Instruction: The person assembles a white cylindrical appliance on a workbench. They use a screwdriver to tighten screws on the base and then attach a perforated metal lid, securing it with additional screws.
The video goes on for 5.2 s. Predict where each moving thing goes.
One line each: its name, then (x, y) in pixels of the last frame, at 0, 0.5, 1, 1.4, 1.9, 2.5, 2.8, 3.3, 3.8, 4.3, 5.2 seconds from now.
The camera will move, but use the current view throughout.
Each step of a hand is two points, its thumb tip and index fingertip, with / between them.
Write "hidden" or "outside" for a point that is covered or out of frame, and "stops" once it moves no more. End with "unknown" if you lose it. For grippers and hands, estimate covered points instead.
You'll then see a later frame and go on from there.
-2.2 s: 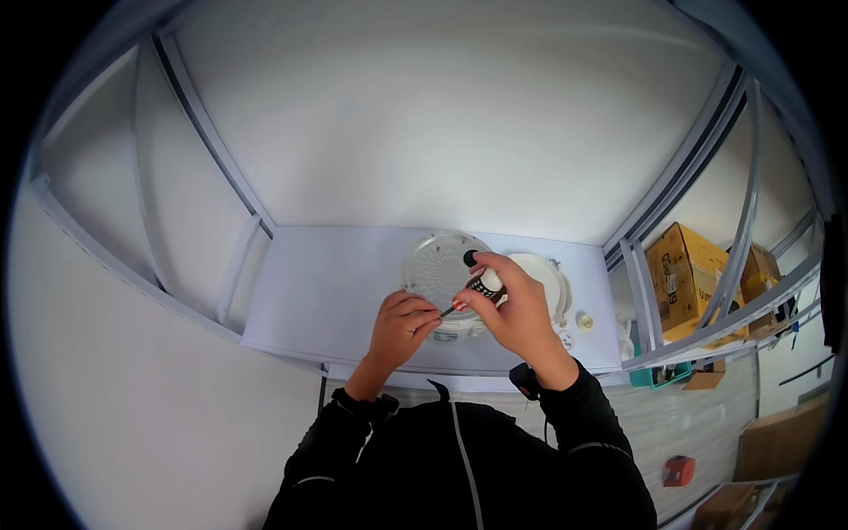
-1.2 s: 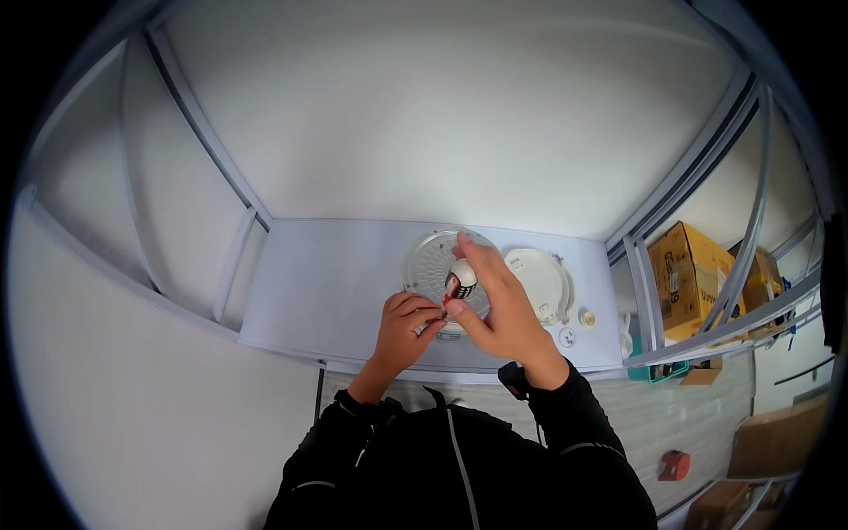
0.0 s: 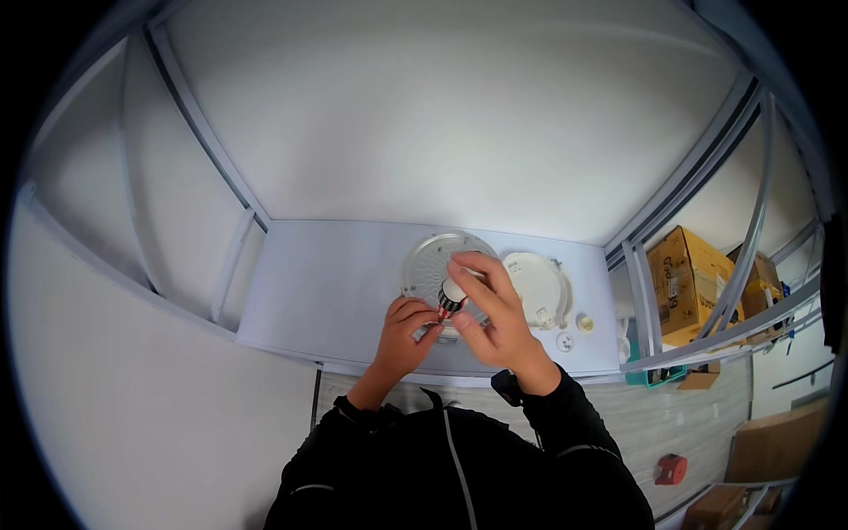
red, white and black screwdriver: (452, 294) (454, 288) (462, 285) (503, 279) (543, 292) (574, 300) (577, 300) (562, 302) (553, 304) (548, 298) (536, 295)
white cylindrical appliance with perforated metal lid: (445, 277) (445, 277) (445, 277) (445, 277) (457, 283) (462, 290) stops
left hand: (440, 328)/(438, 318) (441, 327)/(438, 318) (439, 326)/(437, 319) (440, 326)/(439, 320) (449, 333)/(445, 328) (490, 333)/(482, 322) (448, 327)/(442, 314) (441, 323)/(436, 323) (448, 316)/(447, 311) (446, 320)/(450, 314) (445, 330)/(448, 327)
right hand: (440, 319)/(449, 272) (443, 312)/(452, 255) (448, 307)/(467, 253) (487, 291)/(536, 242) (524, 301)/(574, 260) (555, 308)/(601, 271) (559, 308)/(604, 272) (546, 309)/(591, 273) (546, 315)/(601, 277) (542, 309)/(591, 266) (537, 307)/(574, 255)

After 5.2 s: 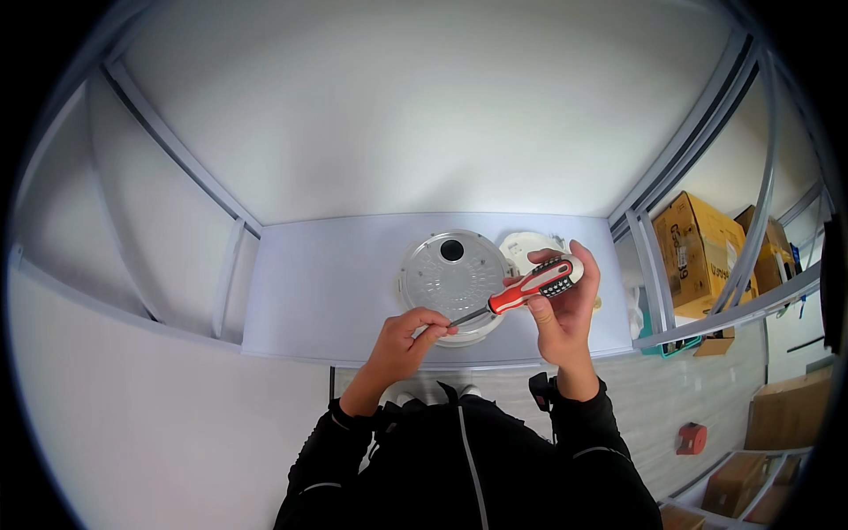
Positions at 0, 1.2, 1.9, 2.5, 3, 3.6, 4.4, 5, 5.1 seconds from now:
red, white and black screwdriver: (529, 288) (495, 294) (475, 311) (455, 313) (441, 308) (450, 312) stops
left hand: (439, 327)/(443, 324) (443, 348)/(448, 312) (441, 333)/(444, 308) (439, 334)/(443, 309) (440, 332)/(443, 320) (442, 332)/(442, 323) (444, 331)/(445, 324) (449, 331)/(446, 325) (451, 331)/(449, 325)
right hand: (531, 301)/(568, 240) (483, 313)/(509, 253) (463, 333)/(480, 280) (440, 341)/(456, 276) (429, 334)/(432, 282) (434, 322)/(442, 280) (436, 333)/(436, 289) (442, 320)/(434, 294) (442, 323)/(432, 294)

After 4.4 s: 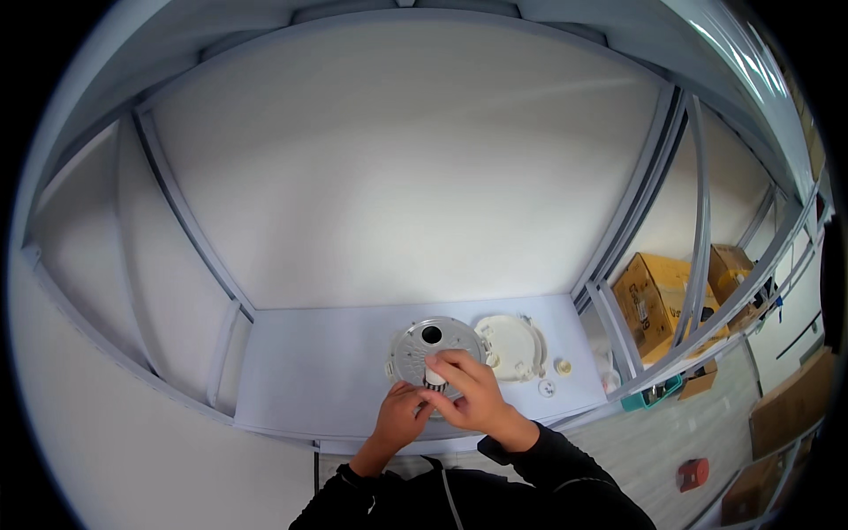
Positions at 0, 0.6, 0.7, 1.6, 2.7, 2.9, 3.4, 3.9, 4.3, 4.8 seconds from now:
red, white and black screwdriver: (435, 378) (439, 375) (438, 375) (470, 369) (531, 352) (529, 359) (523, 375) (482, 380) (468, 379) (467, 366)
left hand: (431, 402)/(432, 396) (436, 401)/(433, 396) (438, 401)/(435, 396) (451, 400)/(447, 395) (416, 371)/(407, 358) (413, 366)/(408, 360) (426, 375)/(424, 370) (406, 390)/(408, 378) (397, 392)/(399, 380) (403, 394)/(406, 370)
right hand: (427, 395)/(427, 356) (432, 384)/(426, 360) (432, 386)/(424, 360) (452, 382)/(465, 332) (508, 362)/(553, 317) (506, 367)/(554, 326) (506, 378)/(575, 351) (471, 383)/(537, 353) (463, 380)/(521, 347) (456, 369)/(510, 331)

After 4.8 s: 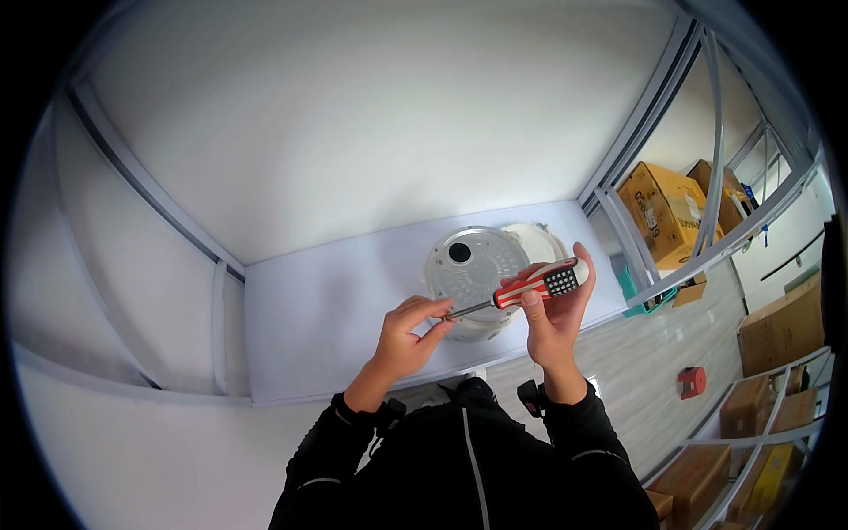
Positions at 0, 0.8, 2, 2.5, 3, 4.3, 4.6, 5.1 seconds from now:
red, white and black screwdriver: (533, 286) (576, 279) (561, 294) (535, 302) (520, 301) (497, 299) stops
left hand: (449, 327)/(450, 300) (450, 316)/(441, 302) (473, 337)/(468, 322) (466, 334)/(465, 325) stops
right hand: (524, 292)/(571, 243) (568, 280)/(620, 245) (544, 301)/(598, 257) (513, 315)/(558, 261) (497, 319)/(535, 260) (488, 314)/(498, 272) (489, 320)/(497, 274) (497, 312)/(502, 268)

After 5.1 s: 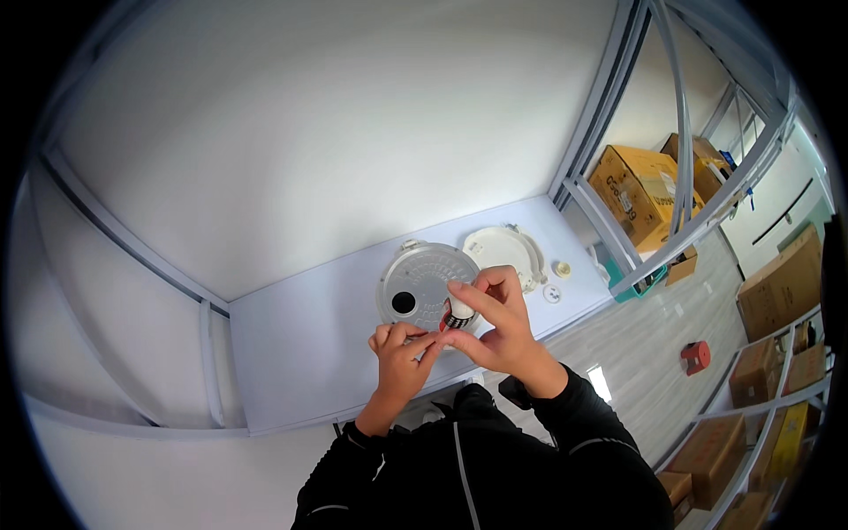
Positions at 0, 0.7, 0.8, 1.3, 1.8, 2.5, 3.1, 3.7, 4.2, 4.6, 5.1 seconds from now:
red, white and black screwdriver: (456, 314) (455, 316) (453, 312) (451, 309) (451, 313) (455, 315) (458, 313) (458, 317) (460, 315) (501, 297) (538, 297)
left hand: (441, 345)/(438, 335) (441, 345)/(439, 336) (441, 344)/(438, 336) (441, 344)/(438, 335) (442, 343)/(439, 335) (443, 345)/(441, 335) (443, 344)/(442, 335) (444, 344)/(440, 336) (443, 344)/(441, 335) (440, 348)/(434, 330) (401, 336)/(393, 310)
right hand: (455, 324)/(450, 281) (450, 328)/(452, 287) (445, 332)/(451, 284) (439, 333)/(444, 281) (442, 339)/(446, 283) (448, 333)/(453, 283) (454, 331)/(446, 290) (448, 331)/(449, 288) (451, 336)/(456, 274) (486, 309)/(534, 248) (521, 305)/(566, 260)

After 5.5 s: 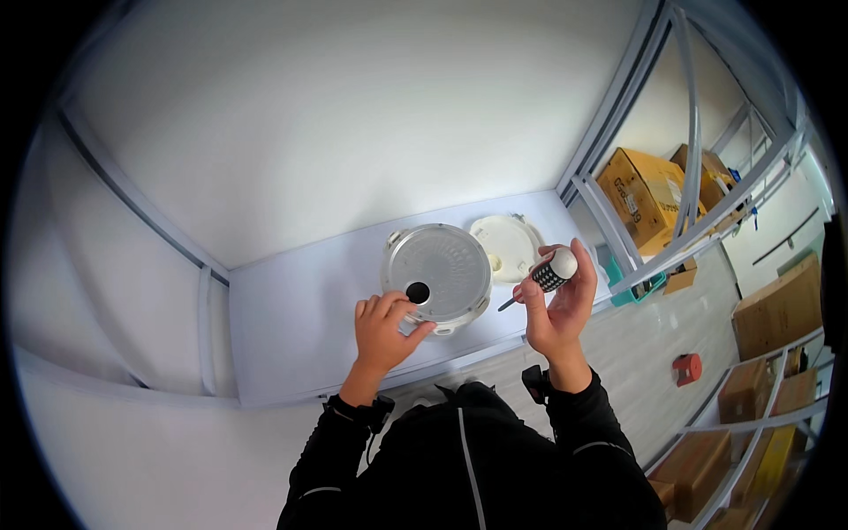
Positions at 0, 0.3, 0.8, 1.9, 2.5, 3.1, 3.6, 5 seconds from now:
red, white and black screwdriver: (546, 276) (539, 267) (572, 256) (577, 264) (575, 254) (566, 255) (541, 262) (496, 294)
left hand: (430, 324)/(412, 311) (460, 329)/(440, 321) (461, 324)/(457, 319) (497, 327)/(494, 319) (497, 320)/(495, 312) (504, 324)/(502, 311) (491, 331)/(484, 308) (461, 333)/(452, 323)
right hand: (528, 282)/(571, 238) (520, 281)/(555, 233) (555, 271)/(579, 224) (565, 284)/(594, 220) (571, 272)/(589, 210) (567, 271)/(570, 204) (534, 283)/(548, 213) (485, 317)/(504, 256)

